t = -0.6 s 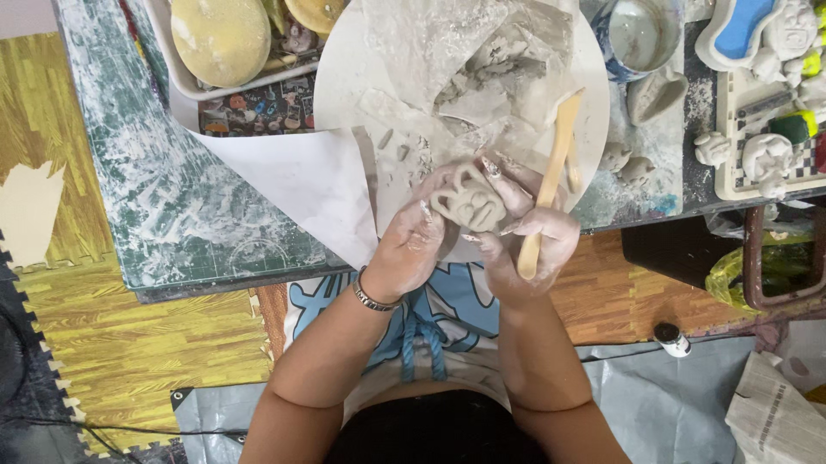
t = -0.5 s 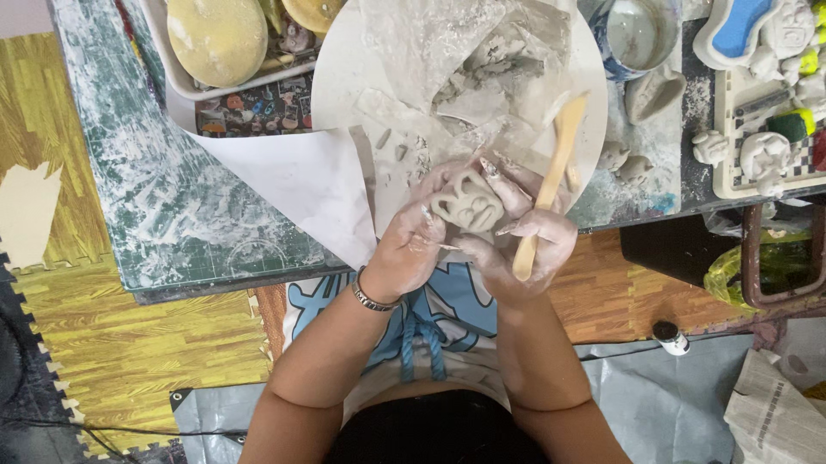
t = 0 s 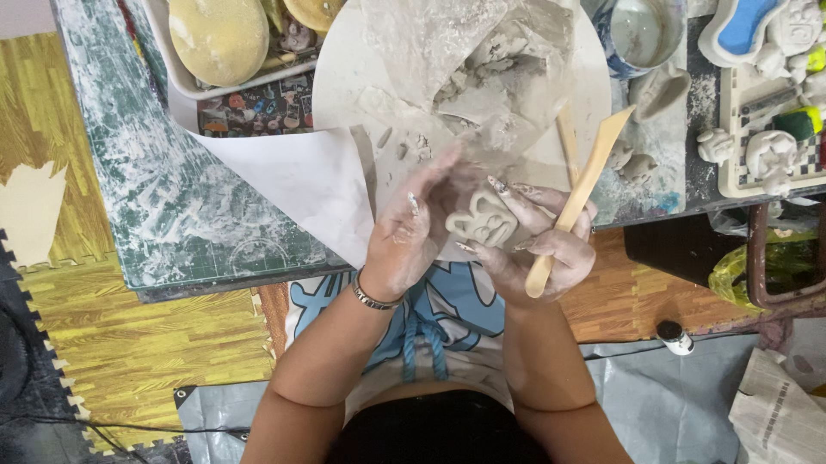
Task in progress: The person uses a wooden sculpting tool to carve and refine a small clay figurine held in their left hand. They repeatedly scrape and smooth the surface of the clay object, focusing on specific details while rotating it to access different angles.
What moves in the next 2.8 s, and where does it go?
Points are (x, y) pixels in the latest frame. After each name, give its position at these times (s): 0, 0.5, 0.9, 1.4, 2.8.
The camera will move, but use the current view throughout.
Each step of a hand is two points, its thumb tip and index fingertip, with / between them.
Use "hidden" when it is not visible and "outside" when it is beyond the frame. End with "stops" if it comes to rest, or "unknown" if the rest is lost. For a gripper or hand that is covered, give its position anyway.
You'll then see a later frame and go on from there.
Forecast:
grey clay bunny figurine: (485, 222) (493, 211) stops
left hand: (421, 211)/(457, 160) (436, 218)/(441, 168) (451, 212)/(445, 169) (455, 213)/(447, 162) (455, 223)/(452, 190)

